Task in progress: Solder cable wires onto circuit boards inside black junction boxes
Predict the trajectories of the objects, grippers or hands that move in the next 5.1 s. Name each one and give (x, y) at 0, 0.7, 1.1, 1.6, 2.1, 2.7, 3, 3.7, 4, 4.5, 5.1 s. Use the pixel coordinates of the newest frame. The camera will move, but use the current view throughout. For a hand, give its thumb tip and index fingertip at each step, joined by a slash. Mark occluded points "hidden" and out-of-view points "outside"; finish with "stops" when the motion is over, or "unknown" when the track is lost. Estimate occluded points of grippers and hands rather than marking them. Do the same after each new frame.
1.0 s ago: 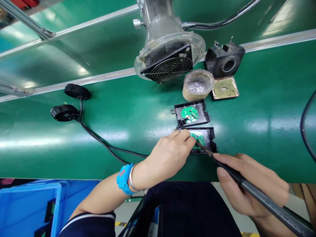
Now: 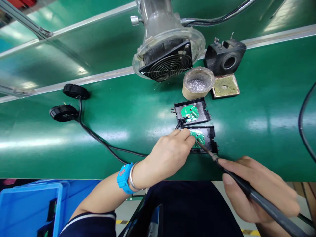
soldering iron with dark handle: (250, 192) (258, 184) (259, 183) (259, 183) (262, 184) (256, 187) (264, 187) (253, 166) (237, 162) (241, 161) (268, 160)
right hand: (228, 174)/(222, 162) (228, 169)/(225, 158) (227, 168)/(223, 156) (227, 168)/(222, 156) (228, 169)/(224, 156) (225, 171)/(221, 159) (235, 174)/(230, 162) (226, 154)/(232, 137) (209, 153)/(215, 138) (214, 153)/(217, 137) (249, 159)/(241, 158)

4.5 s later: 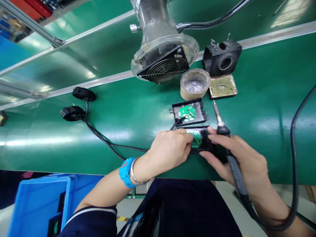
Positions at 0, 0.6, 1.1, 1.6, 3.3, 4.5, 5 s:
soldering iron with dark handle: (232, 160) (255, 159) (247, 159) (248, 160) hidden (236, 73) (236, 73)
left hand: (187, 143)/(184, 147) (187, 142)/(187, 144) (188, 141)/(186, 145) (187, 142)/(186, 145) (189, 137)/(189, 132) (154, 119)/(155, 118) unknown
right hand: (208, 152)/(209, 137) (240, 158)/(231, 157) (232, 155)/(220, 161) (233, 156)/(220, 161) unknown

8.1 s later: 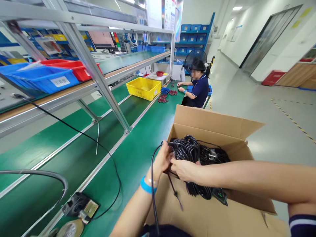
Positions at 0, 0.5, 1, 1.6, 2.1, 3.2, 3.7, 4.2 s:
bundle of coiled black cables: (189, 158) (188, 160) (175, 159) (180, 157) (179, 154) (174, 157) (200, 175) (190, 145)
clear plastic wrap strip: hidden (197, 183) (189, 178) (205, 177) (194, 168) (189, 171) (195, 143) hidden
left hand: (167, 138)/(176, 147) (171, 132)/(172, 140) (156, 140)/(160, 142) (157, 129)/(163, 134) (155, 124)/(160, 134) (149, 130)/(156, 139) (173, 153)/(171, 164) (171, 119)/(175, 131)
right hand: (186, 174)/(180, 169) (196, 176)/(193, 163) (181, 177)/(179, 154) (187, 180)/(190, 152) (191, 169)/(189, 165) (182, 168)/(180, 168) (192, 133)/(187, 136) unknown

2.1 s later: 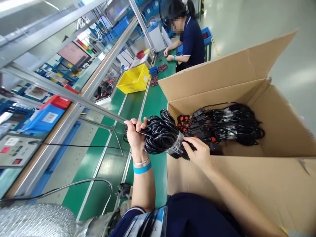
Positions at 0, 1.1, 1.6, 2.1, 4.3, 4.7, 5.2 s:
bundle of coiled black cables: (163, 135) (159, 139) (168, 155) (156, 125) (157, 122) (150, 127) (139, 150)
clear plastic wrap strip: (176, 145) (170, 149) (172, 117) hidden (115, 171) (115, 171) hidden
clear plastic wrap strip: hidden hidden hidden (162, 145) hidden (151, 154) (198, 104)
left hand: (123, 117)/(135, 124) (117, 126)/(132, 131) (125, 145)/(141, 152) (116, 107)/(137, 116) (120, 112)/(140, 117) (105, 119)/(127, 124) (86, 143)/(114, 151)
right hand: (186, 143)/(182, 140) (177, 145)/(176, 145) (178, 105)/(176, 110) unknown

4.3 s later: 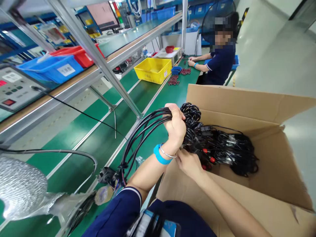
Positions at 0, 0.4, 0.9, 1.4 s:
bundle of coiled black cables: (189, 126) (182, 128) (194, 152) (179, 159)
clear plastic wrap strip: hidden (176, 155) (222, 124) hidden
left hand: (169, 103)/(178, 115) (159, 104)/(168, 118) (152, 126)/(157, 142) (137, 143)/(143, 157)
right hand: (177, 157)/(180, 157) (176, 160)/(185, 166) (245, 113)/(240, 112) unknown

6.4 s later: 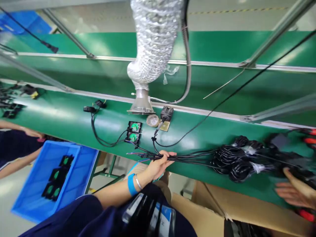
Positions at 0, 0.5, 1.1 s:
bundle of coiled black cables: (239, 160) (221, 161) (228, 155)
left hand: (168, 156)/(169, 159) (167, 165)/(165, 164) (162, 147)/(164, 146)

